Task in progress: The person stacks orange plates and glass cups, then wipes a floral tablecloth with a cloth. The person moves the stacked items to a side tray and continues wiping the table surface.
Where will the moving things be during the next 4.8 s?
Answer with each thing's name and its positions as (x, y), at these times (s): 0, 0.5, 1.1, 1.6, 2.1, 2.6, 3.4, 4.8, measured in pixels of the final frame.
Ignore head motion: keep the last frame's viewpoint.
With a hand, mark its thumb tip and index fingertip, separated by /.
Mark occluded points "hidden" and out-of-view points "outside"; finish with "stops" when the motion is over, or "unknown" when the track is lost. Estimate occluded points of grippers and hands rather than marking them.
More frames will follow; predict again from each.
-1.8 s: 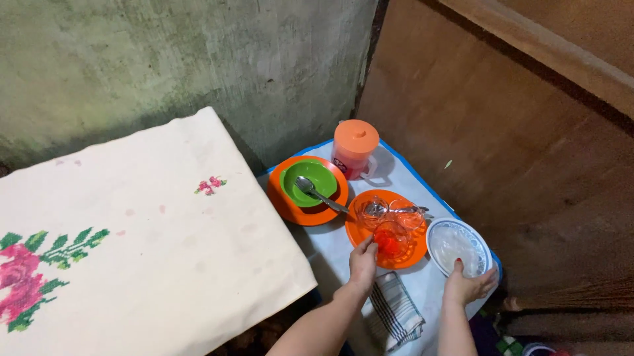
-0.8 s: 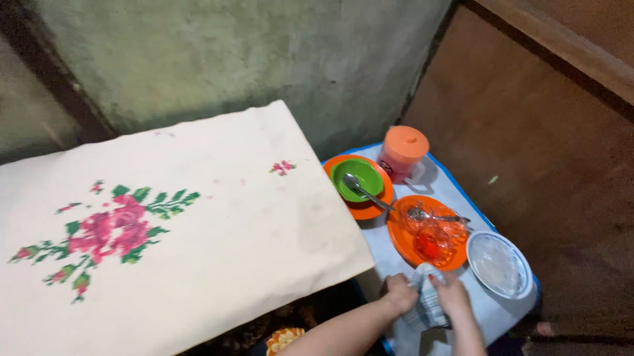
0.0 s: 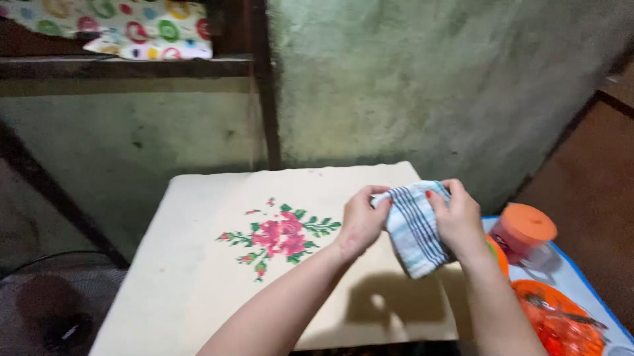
striped blue and white cloth: (418, 227) (315, 201) (311, 193) (400, 177) (371, 162) (330, 183) (356, 167) (425, 185)
left hand: (385, 199)/(387, 191) (290, 183)/(285, 171) (282, 203)/(277, 193) stops
right hand: (431, 192)/(438, 187) (340, 182)/(338, 176) (307, 207)/(303, 196) (404, 186)/(404, 177) (381, 177)/(378, 162) (344, 198)/(331, 185) (370, 189)/(359, 171) (427, 191)/(429, 194)

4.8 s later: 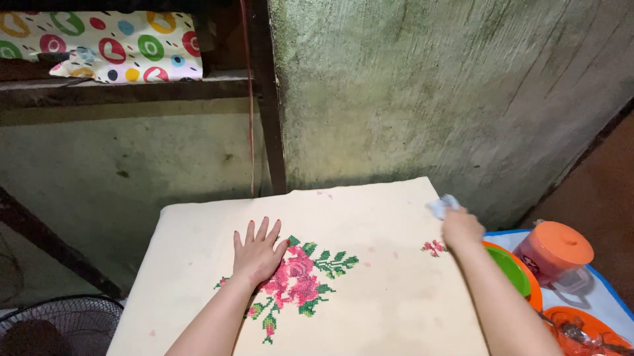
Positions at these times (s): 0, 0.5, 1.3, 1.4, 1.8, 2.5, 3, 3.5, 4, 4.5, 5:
striped blue and white cloth: (446, 209) (365, 229) (339, 244) (362, 237) (459, 206) (470, 229) (373, 261) (384, 271) (379, 268) (377, 259) (482, 231)
left hand: (287, 240)/(279, 225) (287, 240)/(278, 225) (292, 259)/(280, 240) (292, 260)/(280, 240) (289, 261)/(278, 242) (296, 270)/(285, 243) stops
right hand: (447, 212)/(448, 215) (377, 246)/(361, 228) (344, 262)/(340, 248) (368, 254)/(362, 244) (458, 225)/(460, 214) (482, 248)/(469, 232) (371, 280)/(371, 262) (381, 278)/(390, 265) (392, 226)/(384, 226) (354, 266)/(354, 247) (480, 246)/(480, 231)

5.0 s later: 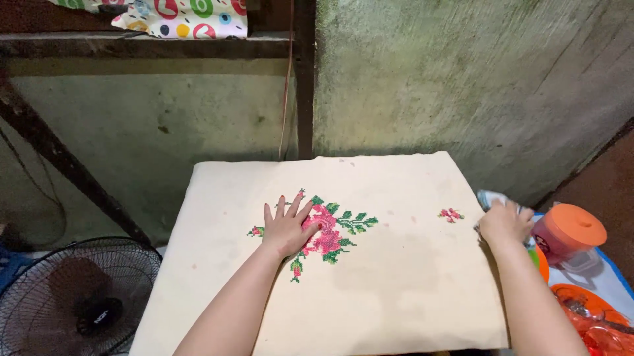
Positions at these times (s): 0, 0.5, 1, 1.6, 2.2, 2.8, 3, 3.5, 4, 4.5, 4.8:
striped blue and white cloth: (497, 206) (433, 234) (403, 242) (441, 227) (491, 252) (432, 242) (482, 242) (396, 252) (375, 259) (479, 226) (349, 231)
left hand: (319, 222)/(311, 201) (324, 226)/(315, 207) (324, 226)/(315, 207) (323, 228)/(314, 211) (314, 271)/(307, 241) (312, 279)/(303, 250) (297, 285)/(285, 255) stops
right hand: (494, 220)/(495, 206) (431, 249)/(419, 226) (400, 264)/(388, 239) (434, 237)/(428, 237) (480, 251)/(476, 239) (426, 256)/(421, 238) (481, 243)/(475, 234) (398, 274)/(389, 266) (379, 251)/(371, 276) (474, 237)/(472, 227) (354, 253)/(349, 233)

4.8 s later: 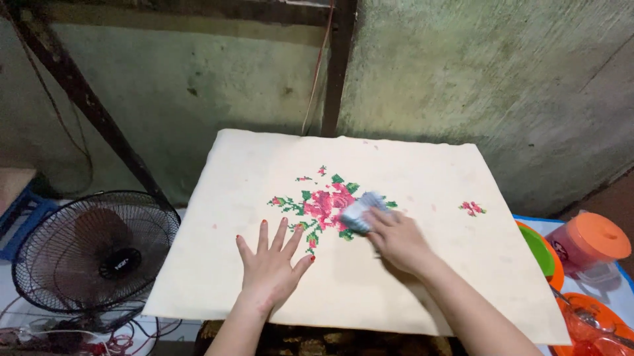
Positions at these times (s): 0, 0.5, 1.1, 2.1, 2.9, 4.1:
striped blue and white cloth: (365, 213) (442, 159) (476, 173) (383, 152) (358, 156) (480, 176)
left hand: (311, 255)/(300, 226) (305, 237)/(294, 213) (297, 211)/(287, 191) (299, 192)/(287, 179) stops
right hand: (367, 234)/(364, 214) (433, 181)/(439, 179) (471, 183)/(474, 184) (382, 153)/(382, 163) (364, 177)/(359, 166) (473, 184)/(475, 183)

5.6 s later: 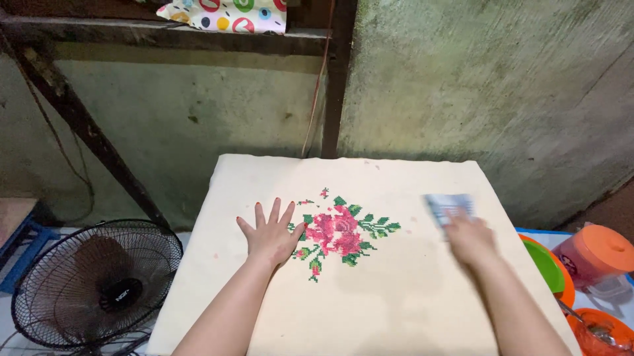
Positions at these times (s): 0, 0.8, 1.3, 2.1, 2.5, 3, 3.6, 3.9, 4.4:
striped blue and white cloth: (450, 211) (466, 211) (394, 223) (399, 220) (434, 210) (376, 238) (387, 231) (424, 217) (396, 225)
right hand: (450, 231)/(443, 214) (465, 221)/(462, 211) (395, 244)/(390, 225) (406, 236)/(398, 224) (435, 224)/(431, 214) (388, 257)/(378, 245) (398, 243)/(388, 234) (427, 232)/(422, 219) (413, 250)/(411, 240)

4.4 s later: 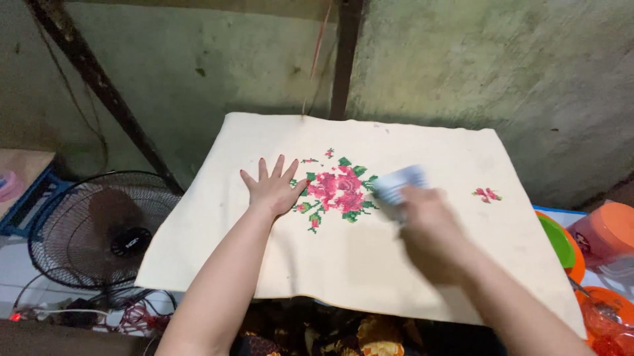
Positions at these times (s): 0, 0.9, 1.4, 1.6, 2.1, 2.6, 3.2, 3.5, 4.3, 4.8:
striped blue and white cloth: (399, 188) (372, 203) (511, 214) (370, 215) (520, 223) (457, 216) (342, 160) (332, 161) (261, 150) (302, 136)
left hand: (306, 178)/(295, 164) (315, 194)/(300, 181) (301, 211)/(292, 188) (311, 232)/(302, 205) (310, 234)/(300, 204) (276, 239)/(262, 214) (318, 201)/(303, 175) (363, 182)/(354, 161) (278, 159)/(280, 146) (337, 158)/(336, 138)
right hand: (414, 214)/(414, 204) (380, 229)/(372, 213) (513, 220)/(510, 226) (374, 246)/(377, 202) (509, 246)/(515, 221) (461, 213)/(468, 237) (345, 155)/(344, 152) (384, 179)/(393, 167) (388, 186)/(390, 167) (396, 169)/(399, 153)

